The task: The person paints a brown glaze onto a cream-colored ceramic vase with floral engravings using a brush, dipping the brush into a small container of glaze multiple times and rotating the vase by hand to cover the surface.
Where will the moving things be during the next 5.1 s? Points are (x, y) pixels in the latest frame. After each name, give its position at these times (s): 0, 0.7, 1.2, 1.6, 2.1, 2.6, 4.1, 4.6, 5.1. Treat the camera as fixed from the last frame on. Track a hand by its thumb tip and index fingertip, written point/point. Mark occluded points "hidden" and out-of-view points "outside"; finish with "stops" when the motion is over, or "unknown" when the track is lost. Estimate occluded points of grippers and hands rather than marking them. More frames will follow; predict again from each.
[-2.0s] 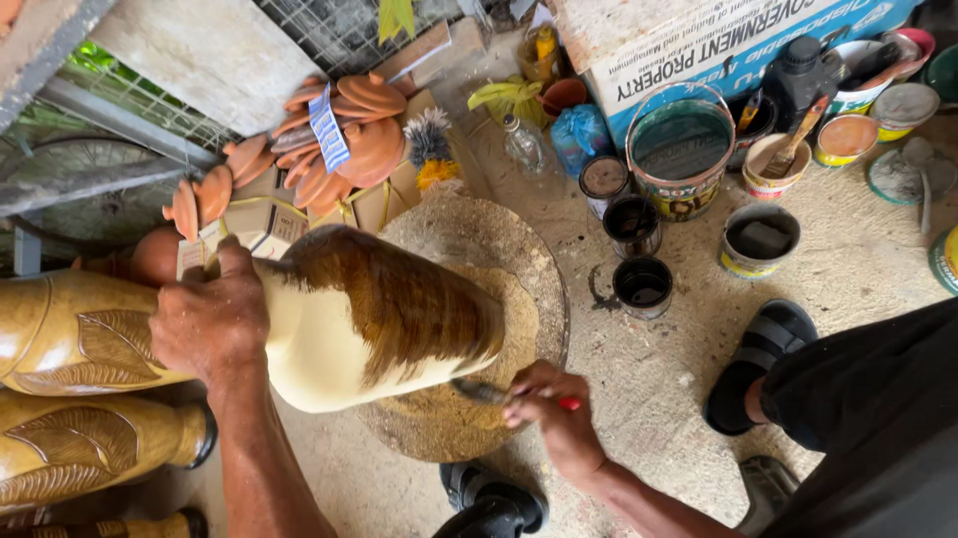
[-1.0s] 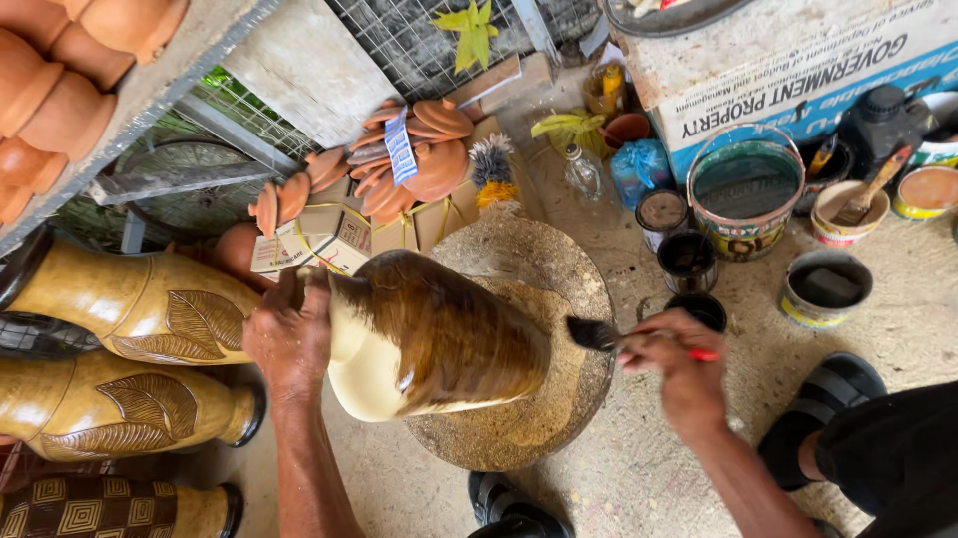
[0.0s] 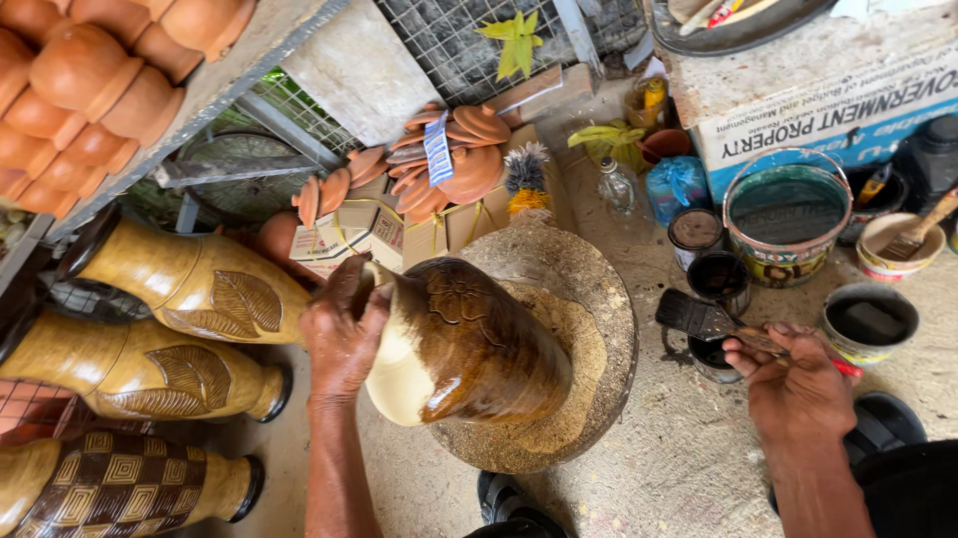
cream ceramic vase with floral engraving: (457, 342) (454, 334) (470, 325) (487, 325) (437, 346) (437, 346) (450, 305) (455, 308) (460, 311)
paintbrush with red-tipped handle: (741, 332) (767, 289) (868, 237) (851, 224) (806, 209) (799, 212) (732, 346) (720, 355) (765, 349)
left hand: (384, 285)/(360, 258) (380, 263)/(352, 268) (408, 235)/(371, 255) (439, 250)/(356, 238) outside/(757, 443) outside/(818, 499) (409, 295)/(397, 284) unknown
right hand: (783, 331)/(781, 331) (804, 263)/(802, 261) outside/(955, 230) (945, 173)/(914, 199) (876, 200)/(851, 211) (821, 222)/(815, 213) (730, 350)/(727, 344) (720, 360)/(720, 355) (776, 345)/(771, 346)

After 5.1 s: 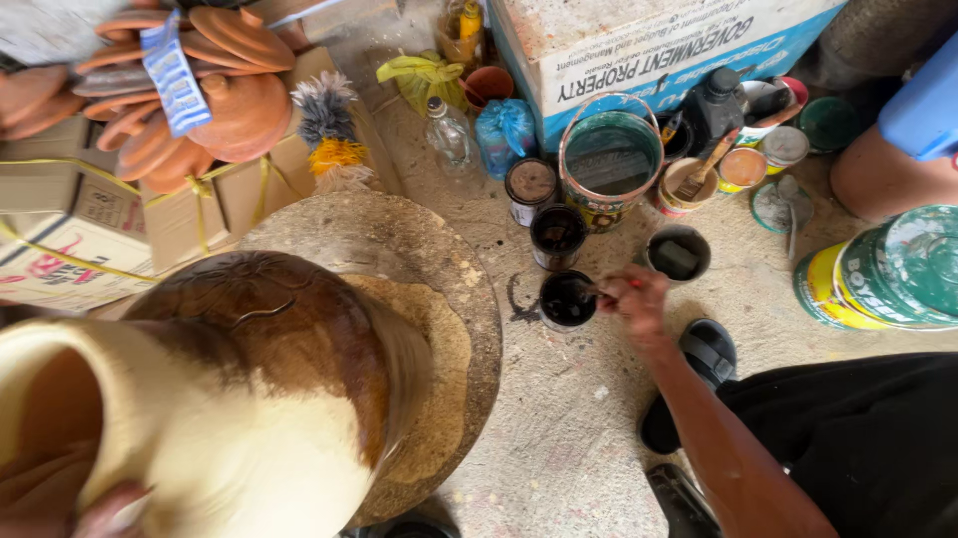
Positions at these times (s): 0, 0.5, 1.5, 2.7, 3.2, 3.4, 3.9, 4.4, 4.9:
cream ceramic vase with floral engraving: (235, 419) (247, 427) (242, 397) (231, 390) (234, 378) (236, 383) (236, 378) (240, 370) (247, 365)
paintbrush with red-tipped handle: (602, 290) (609, 284) (540, 329) (431, 386) (413, 346) (402, 291) (423, 281) (435, 329) (439, 398)
right hand: (610, 284)/(607, 286) (654, 269)/(635, 275) (577, 316)/(576, 316) (474, 367)/(477, 385) (451, 332)/(443, 328) (436, 283)/(420, 283) (454, 294)/(439, 295) (461, 329)/(456, 337) (460, 399)/(455, 416)

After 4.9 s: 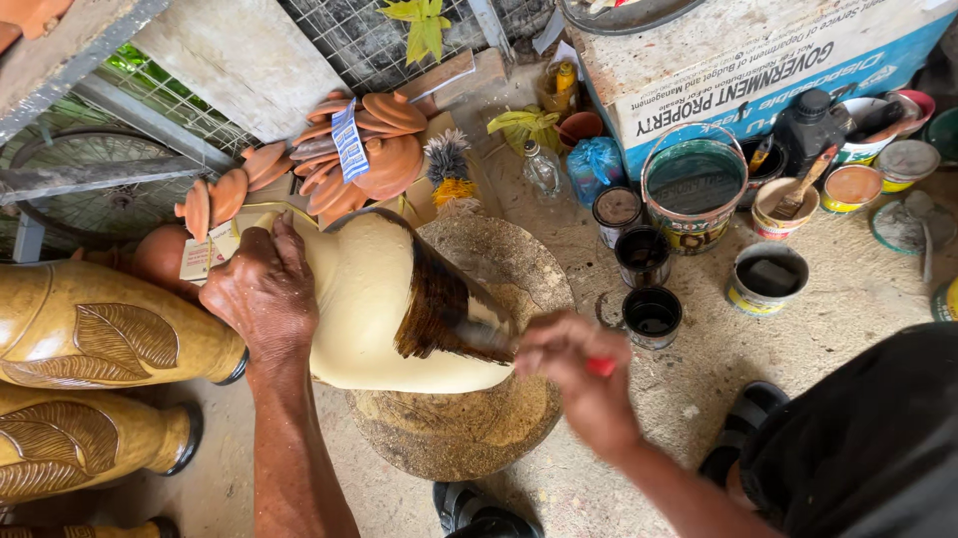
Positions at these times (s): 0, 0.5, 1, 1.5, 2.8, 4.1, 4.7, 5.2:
cream ceramic vase with floral engraving: (389, 306) (382, 309) (384, 316) (378, 319) (382, 319) (393, 317) (439, 317) (423, 310)
paintbrush with red-tipped handle: (516, 345) (531, 370) (525, 394) (526, 395) (575, 330) (581, 387) (631, 332) (580, 356)
left hand: (282, 216)/(276, 251) (263, 232)/(264, 272) (259, 248)/(260, 291) (245, 257)/(248, 297) (239, 269)/(245, 306) (261, 266)/(258, 305) (365, 273)/(326, 262) (347, 240)/(330, 264)
right hand: (533, 349)/(527, 360) (550, 373)/(539, 378) (541, 395)/(532, 395) (540, 404)/(535, 402) (580, 341)/(572, 337) (591, 377)/(590, 376) (657, 334)/(655, 331) (609, 353)/(609, 354)

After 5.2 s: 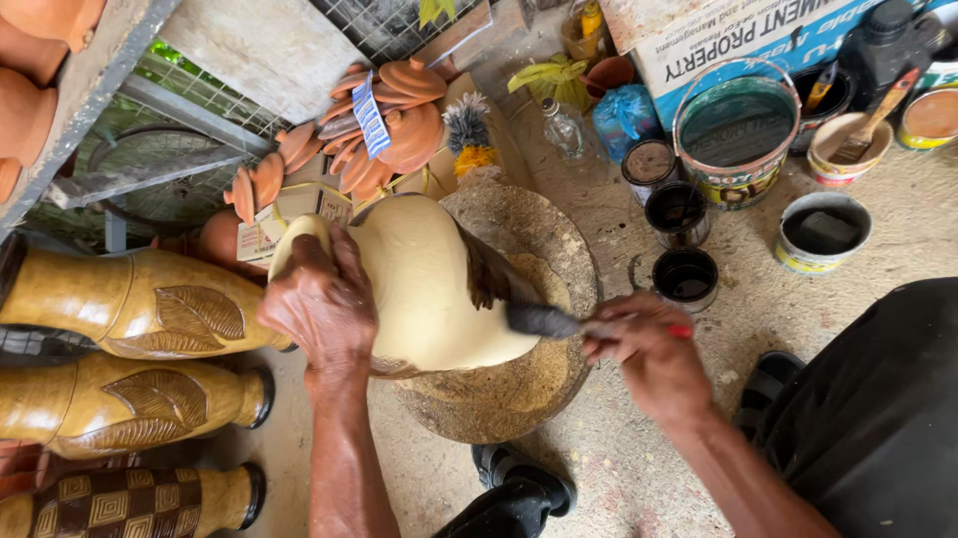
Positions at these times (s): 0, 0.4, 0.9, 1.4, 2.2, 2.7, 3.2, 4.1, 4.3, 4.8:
cream ceramic vase with floral engraving: (419, 284) (416, 282) (409, 278) (399, 280) (391, 284) (379, 289) (385, 295) stops
paintbrush with red-tipped handle: (587, 326) (552, 266) (527, 260) (520, 270) (523, 339) (511, 380) (519, 350) (549, 313) (535, 367) (543, 378)
left hand: (338, 219)/(326, 243) (317, 213)/(308, 244) (298, 212)/(290, 248) (292, 213)/(284, 251) (268, 230)/(265, 267) (250, 240)/(251, 270) (251, 249)/(255, 292) (252, 257)/(257, 291) (249, 258)/(258, 293) (249, 267)/(253, 303)
right hand: (617, 322)/(616, 324) (574, 276)/(562, 279) (542, 279)/(530, 275) (530, 294)/(523, 299) (540, 338)/(531, 348) (520, 376)/(517, 381) (529, 347)/(526, 354) (557, 320)/(548, 323) (549, 357)/(542, 366) (548, 376)/(546, 380)

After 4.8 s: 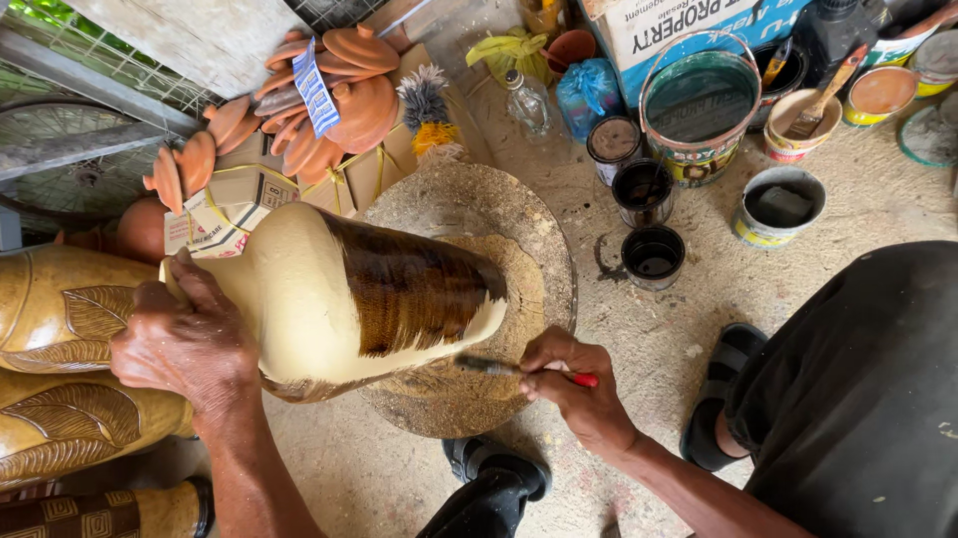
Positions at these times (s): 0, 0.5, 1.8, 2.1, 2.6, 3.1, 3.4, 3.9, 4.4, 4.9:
cream ceramic vase with floral engraving: (352, 299) (356, 298) (354, 297) (355, 297) (354, 295) (366, 280) (372, 279) (374, 316) (369, 307) (374, 304)
paintbrush with red-tipped handle: (521, 371) (537, 347) (526, 245) (553, 322) (548, 306) (561, 318) (555, 325) (585, 253) (537, 289) (507, 247)
left hand: (188, 270)/(196, 311) (195, 271)/(200, 313) (191, 261)/(198, 310) (195, 267)/(204, 310) (191, 254)/(197, 300) (204, 234)/(211, 277) (214, 226)/(216, 274) (215, 293)/(223, 326) (222, 277)/(223, 308) (222, 257)/(228, 309)
right hand: (526, 369)/(524, 373) (553, 336)/(542, 342) (540, 242)/(536, 239) (561, 337)/(552, 330) (565, 315)/(563, 314) (579, 326)/(580, 327) (570, 325)/(566, 326) (600, 251)/(595, 246) (537, 285)/(529, 296) (520, 232)/(513, 239)

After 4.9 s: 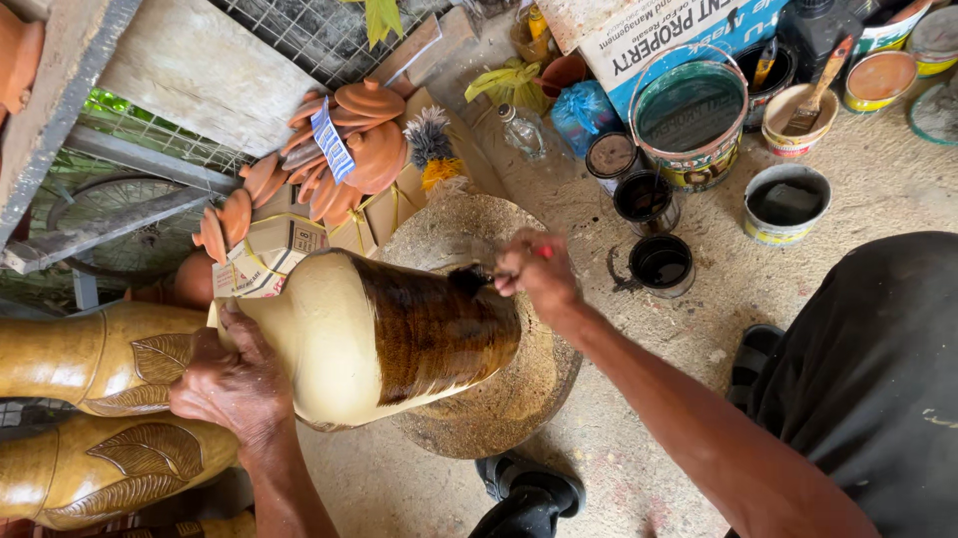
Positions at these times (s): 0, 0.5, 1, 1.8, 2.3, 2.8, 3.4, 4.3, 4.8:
cream ceramic vase with floral engraving: (374, 336) (375, 320) (372, 308) (364, 299) (359, 298) stops
paintbrush with red-tipped handle: (495, 271) (524, 255) (518, 344) (531, 320) (535, 318) (547, 325) (555, 353) (541, 367) (559, 343)
left hand: (232, 307)/(242, 353) (249, 298)/(244, 334) (234, 273)/(236, 312) (235, 254)/(228, 286) (221, 254)/(219, 294) (214, 259)/(215, 296) (205, 261)/(215, 291) (203, 269)/(212, 304) (205, 267)/(208, 301)
right hand: (506, 255)/(500, 262) (537, 251)/(531, 255) (536, 334)/(524, 347) (543, 328)/(536, 332) (551, 327)/(543, 332) (557, 333)/(551, 337) (561, 350)/(558, 354) (558, 344)/(550, 350) (576, 331)/(565, 323)

